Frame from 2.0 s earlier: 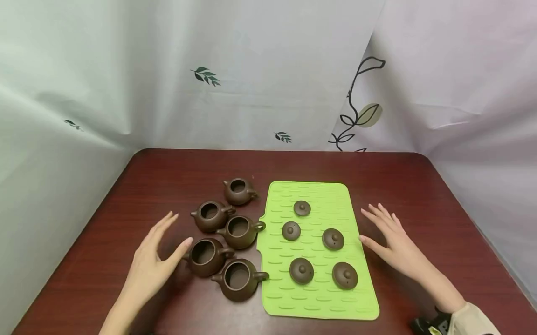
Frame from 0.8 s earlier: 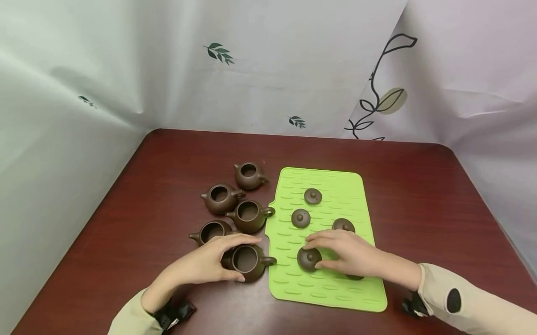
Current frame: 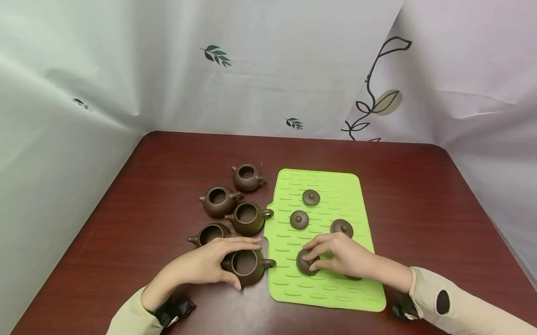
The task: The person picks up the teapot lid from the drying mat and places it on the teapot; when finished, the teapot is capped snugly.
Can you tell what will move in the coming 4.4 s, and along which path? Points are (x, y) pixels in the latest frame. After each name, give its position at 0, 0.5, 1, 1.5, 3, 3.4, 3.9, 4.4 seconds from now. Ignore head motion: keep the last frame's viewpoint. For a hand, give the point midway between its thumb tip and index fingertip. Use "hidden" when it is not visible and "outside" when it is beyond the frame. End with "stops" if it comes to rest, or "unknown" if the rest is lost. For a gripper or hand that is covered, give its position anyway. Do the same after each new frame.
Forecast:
brown clay teapot lid: (308, 262) (306, 263) (288, 254) (249, 260) (244, 263) stops
left hand: (246, 272) (242, 265) (242, 266) (241, 265) (240, 265) (215, 249) (208, 242) (209, 242)
right hand: (305, 269) (301, 269) (285, 260) (246, 266) (246, 269) (267, 264) (292, 262) (328, 263)

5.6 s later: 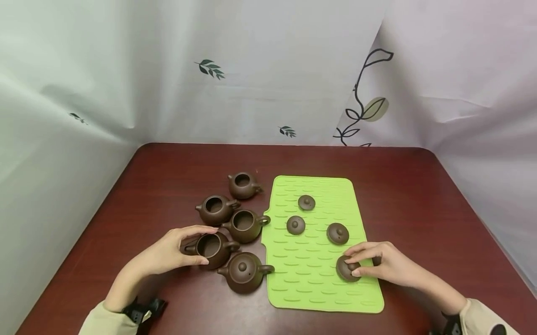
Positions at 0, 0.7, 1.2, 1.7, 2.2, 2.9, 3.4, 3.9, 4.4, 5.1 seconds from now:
brown clay teapot lid: (348, 269) (317, 244) (272, 228) (223, 229) (207, 241) (208, 245) stops
left hand: (207, 248) (208, 248) (207, 248) (207, 248) (207, 248) (207, 249) (215, 237) (241, 221) stops
right hand: (349, 273) (316, 247) (269, 232) (220, 232) (199, 242) (198, 249) (215, 242) (257, 236) (314, 241) (337, 234)

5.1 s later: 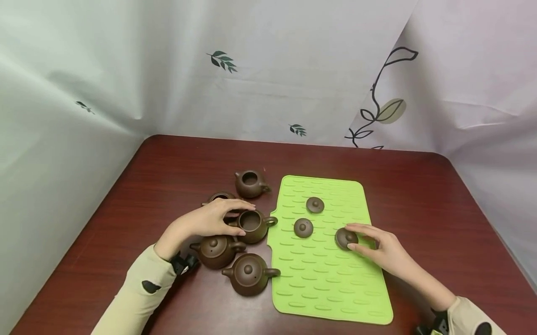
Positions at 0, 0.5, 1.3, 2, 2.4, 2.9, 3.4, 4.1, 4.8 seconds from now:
brown clay teapot lid: (346, 238) (346, 239) (323, 231) (275, 219) (252, 219) stops
left hand: (245, 224) (245, 222) (245, 222) (245, 222) (245, 224) (244, 224) (235, 214) (219, 206) (217, 205)
right hand: (346, 239) (346, 241) (322, 234) (271, 220) (248, 221) (242, 223) (242, 223) (268, 224) (297, 231)

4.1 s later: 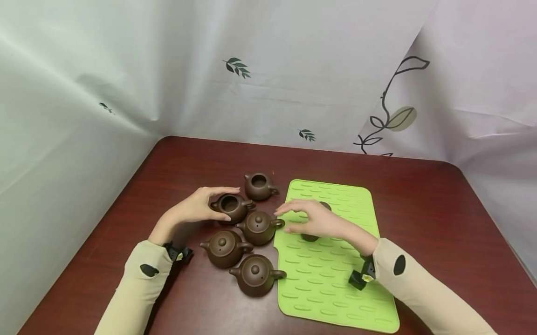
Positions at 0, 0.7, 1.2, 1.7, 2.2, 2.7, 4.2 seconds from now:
small brown clay teapot lid: (310, 233) (310, 233) (310, 232) (305, 218) (284, 203) (259, 193) (229, 202)
right hand: (276, 226) (305, 234) (304, 235) (300, 221) (277, 205) (254, 195) (239, 199)

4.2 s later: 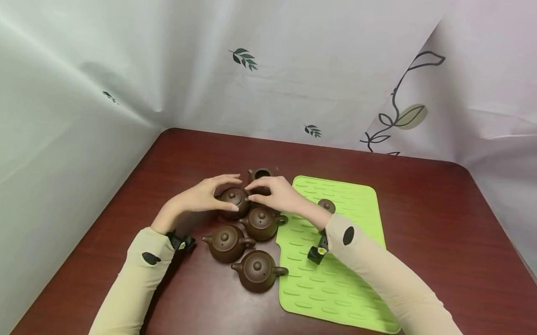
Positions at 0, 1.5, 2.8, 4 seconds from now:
small brown clay teapot lid: (326, 207) (326, 206) (305, 180) (261, 174)
left hand: (235, 195) (257, 177) stops
right hand: (243, 195) (326, 209) (303, 179) (256, 173)

